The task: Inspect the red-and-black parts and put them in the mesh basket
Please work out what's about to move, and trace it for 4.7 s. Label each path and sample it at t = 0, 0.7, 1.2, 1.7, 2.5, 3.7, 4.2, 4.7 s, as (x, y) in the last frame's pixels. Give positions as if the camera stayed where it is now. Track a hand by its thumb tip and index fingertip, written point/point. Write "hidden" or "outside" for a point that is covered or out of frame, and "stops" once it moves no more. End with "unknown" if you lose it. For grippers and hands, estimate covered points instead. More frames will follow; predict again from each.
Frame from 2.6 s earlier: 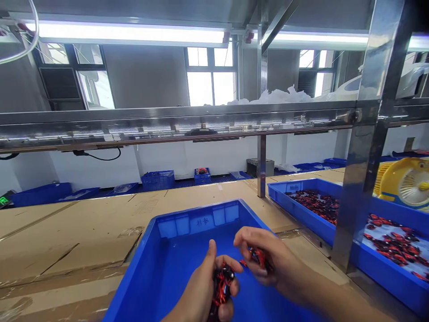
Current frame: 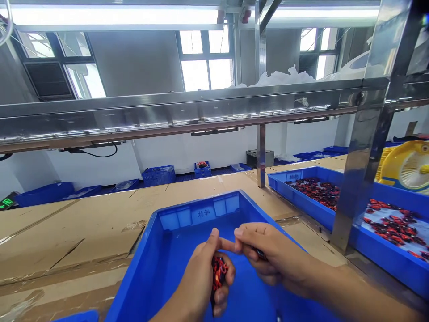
handful of red-and-black parts: (219, 273) (224, 273) (222, 271) (219, 269) (219, 279) (221, 281) (218, 276) (227, 291)
handful of red-and-black parts: (260, 254) (264, 252) (263, 252) (260, 248) (263, 251) (253, 266) (263, 274) (259, 287)
left hand: (219, 224)/(238, 245) (230, 234)/(234, 257) (230, 234)/(233, 258) (222, 225)/(235, 241) (227, 229)/(235, 237) (206, 226)/(228, 231) (228, 231)/(232, 263) (239, 237)/(240, 283)
right hand: (236, 226)/(243, 247) (237, 228)/(248, 250) (238, 225)/(249, 248) (241, 222)/(243, 243) (236, 227)/(250, 250) (224, 285)/(220, 270) (234, 275)/(230, 268) (226, 303)/(223, 289)

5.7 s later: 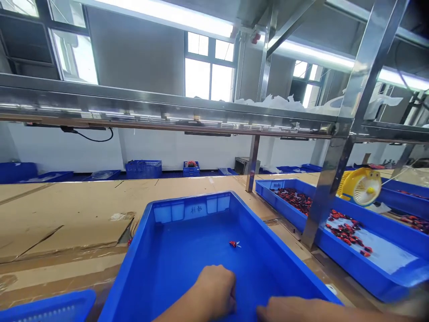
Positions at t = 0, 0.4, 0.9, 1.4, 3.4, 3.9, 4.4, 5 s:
handful of red-and-black parts: hidden hidden hidden (227, 223) (239, 233) (318, 222) (309, 235) (278, 254)
small red-and-black part: (233, 243) (227, 242) (217, 225) hidden hidden hidden hidden hidden
left hand: (234, 309)/(233, 302) (219, 272)/(214, 270) (224, 236)/(221, 248) (227, 221)/(224, 230) unknown

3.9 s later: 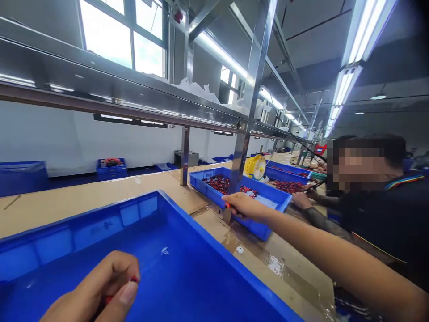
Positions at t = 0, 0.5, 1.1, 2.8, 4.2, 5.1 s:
handful of red-and-black parts: hidden outside outside hidden (69, 301) (43, 296)
handful of red-and-black parts: (228, 207) (216, 225) (180, 266) hidden hidden hidden
right hand: (222, 198)/(225, 209) (200, 233)/(193, 225) (162, 284)/(147, 273) outside (64, 292)/(46, 292) outside

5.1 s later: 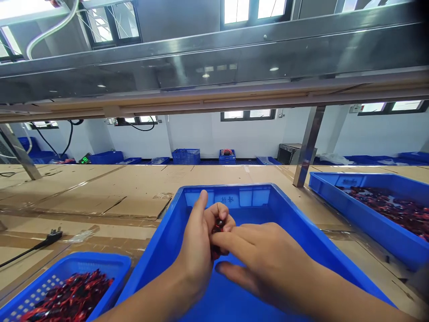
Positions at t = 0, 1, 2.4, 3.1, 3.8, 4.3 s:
handful of red-and-black parts: (218, 234) (215, 226) (215, 218) (220, 213) (226, 222) hidden
left hand: (207, 192)/(223, 221) (192, 192)/(220, 213) (182, 208)/(224, 197) (240, 207)/(226, 187) (241, 211)/(227, 180) (247, 248)/(228, 191)
right hand: (223, 266)/(215, 252) (228, 263)/(212, 266) (226, 242)/(223, 233) (241, 220)/(241, 210) (270, 183)/(262, 191) (233, 213)/(226, 237)

